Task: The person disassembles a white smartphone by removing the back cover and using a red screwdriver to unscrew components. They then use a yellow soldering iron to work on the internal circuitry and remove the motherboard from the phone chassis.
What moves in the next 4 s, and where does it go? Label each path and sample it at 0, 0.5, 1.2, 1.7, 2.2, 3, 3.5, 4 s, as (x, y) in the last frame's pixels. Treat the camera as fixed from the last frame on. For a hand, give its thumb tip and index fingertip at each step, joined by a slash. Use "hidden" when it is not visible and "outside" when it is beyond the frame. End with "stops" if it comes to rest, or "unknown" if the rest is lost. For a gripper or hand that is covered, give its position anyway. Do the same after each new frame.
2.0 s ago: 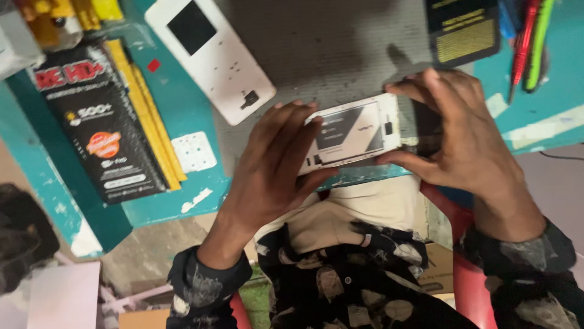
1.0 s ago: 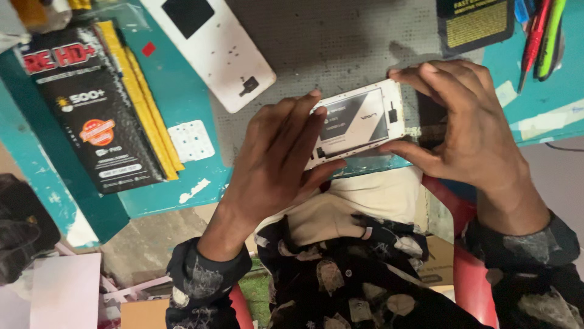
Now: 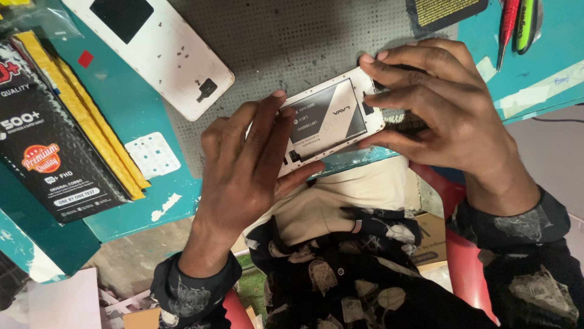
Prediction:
red screwdriver: (508, 18) (508, 18) (508, 18) (508, 18) (508, 18) (508, 18) (508, 18) outside
right hand: (367, 149)/(375, 102) (374, 141)/(377, 103) (373, 142)/(378, 106) (380, 144)/(379, 76) (374, 142)/(397, 41) (375, 151)/(390, 59) (378, 150)/(400, 62) (502, 32)/(510, 14)

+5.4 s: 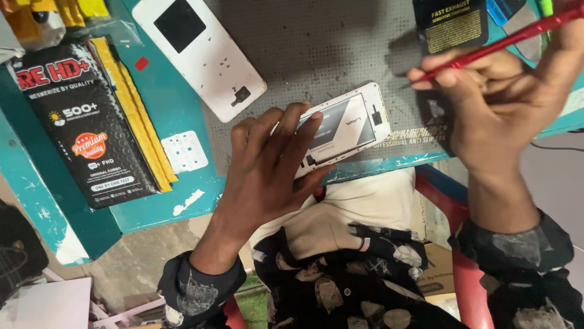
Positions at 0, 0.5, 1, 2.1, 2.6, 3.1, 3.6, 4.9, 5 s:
red screwdriver: (493, 48) (439, 52) (425, 55) (424, 71) (446, 87) (442, 95) (416, 91) (402, 87) (403, 87)
left hand: (332, 171)/(313, 119) (329, 164)/(312, 119) (332, 163)/(314, 125) (324, 166)/(323, 107) (352, 130)/(314, 103) (353, 116)/(323, 112) (353, 108)/(333, 103) (349, 116)/(333, 94) (349, 116)/(333, 94)
right hand: (456, 72)/(553, 17) (411, 78)/(504, 43) (402, 80)/(484, 44) (400, 80)/(478, 44) (404, 76)/(487, 45) (393, 83)/(478, 45) (386, 86)/(465, 58) (393, 76)/(465, 52) (393, 76)/(465, 52)

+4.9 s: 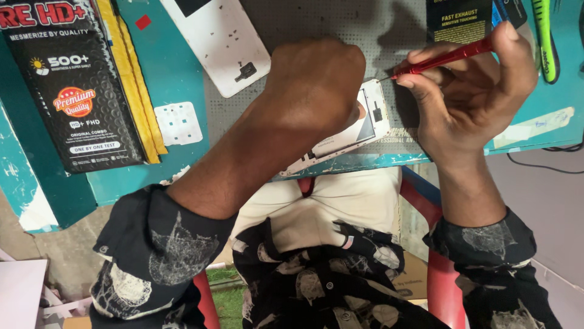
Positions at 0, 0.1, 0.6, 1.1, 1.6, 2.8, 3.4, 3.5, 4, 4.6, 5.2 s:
red screwdriver: (443, 58) (444, 58) (448, 61) (448, 60) (435, 58) (441, 64) (441, 65) (439, 64) (437, 58) (427, 68) (434, 68)
right hand: (411, 67)/(501, 33) (411, 67)/(501, 33) (414, 70)/(504, 38) (413, 73)/(504, 34) (411, 61)/(486, 27) (423, 60)/(492, 38) (414, 75)/(490, 46) (426, 67)/(492, 44) (392, 79)/(481, 43) (392, 91)/(472, 52) (422, 62)/(480, 46)

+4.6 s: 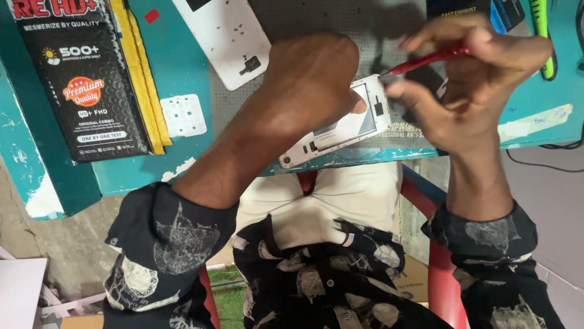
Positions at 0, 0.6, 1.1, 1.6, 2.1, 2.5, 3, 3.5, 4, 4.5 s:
red screwdriver: (427, 59) (434, 60) (432, 53) (439, 46) (425, 63) (432, 62) (441, 46) (432, 61) (439, 55) (436, 58)
left hand: (358, 107)/(343, 76) (360, 104)/(340, 75) (360, 104)/(337, 76) (362, 104)/(337, 77) (362, 105)/(338, 74) (361, 105)/(336, 75) (360, 107)/(331, 78) (362, 106)/(332, 76) (361, 105)/(331, 79) (363, 104)/(335, 76)
right hand: (392, 84)/(469, 42) (421, 55)/(478, 36) (430, 49)/(480, 31) (398, 65)/(486, 24) (392, 88)/(459, 58) (417, 63)/(483, 36) (416, 59)/(497, 19) (396, 94)/(471, 60) (419, 59)/(491, 30) (427, 58)/(489, 33)

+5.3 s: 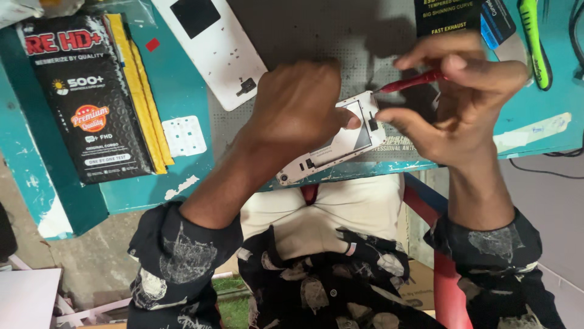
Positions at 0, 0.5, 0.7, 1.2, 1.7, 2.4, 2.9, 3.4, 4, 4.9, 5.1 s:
red screwdriver: (412, 81) (414, 77) (417, 79) (413, 75) (404, 84) (422, 72) (413, 71) (396, 77) (399, 81) (459, 47) (501, 46)
left hand: (357, 120)/(325, 103) (358, 121)/(326, 101) (361, 120)/(330, 99) (356, 121)/(322, 102) (356, 118)/(331, 98) (354, 119)/(327, 97) (370, 119)/(338, 99) (365, 116)/(345, 93) (369, 117)/(346, 95) (369, 119)/(342, 95) (373, 118)/(368, 79)
right hand: (379, 119)/(443, 73) (393, 92)/(447, 56) (390, 90)/(449, 58) (381, 90)/(444, 49) (382, 106)/(436, 74) (396, 78)/(459, 55) (393, 75)/(450, 55) (375, 92)/(429, 60) (377, 107)/(434, 74) (438, 70)/(499, 29) (492, 74)/(524, 40)

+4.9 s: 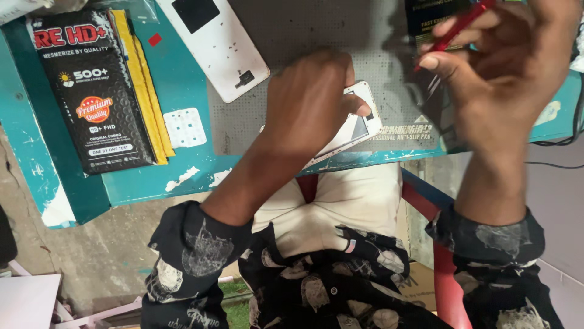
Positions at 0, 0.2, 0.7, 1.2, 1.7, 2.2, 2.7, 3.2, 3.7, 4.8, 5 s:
white smartphone with exposed battery: (321, 126) (323, 124) (329, 117) (341, 124) (326, 158) (318, 160) (318, 160) (317, 157) (313, 150) (347, 125) (340, 120)
red screwdriver: (452, 33) (494, 34) (511, 32) (493, 42) stops
left hand: (367, 108)/(340, 86) (370, 107)/(365, 69) (379, 152)/(358, 72) (396, 151)/(381, 86) (377, 167)/(360, 108) (367, 164)/(357, 107) (371, 162)/(359, 105) (371, 168)/(357, 107) (372, 157)/(356, 100) (368, 150)/(361, 86) (366, 145)/(360, 87)
right hand: (432, 57)/(489, 12) (487, 61)/(517, 26) (497, 55)/(515, 20) (431, 131)/(418, 89) (408, 155)/(406, 127) (405, 153)/(406, 125) (403, 154)/(403, 128) (397, 152)/(396, 123) (394, 140)/(387, 115) (442, 92)/(443, 68) outside

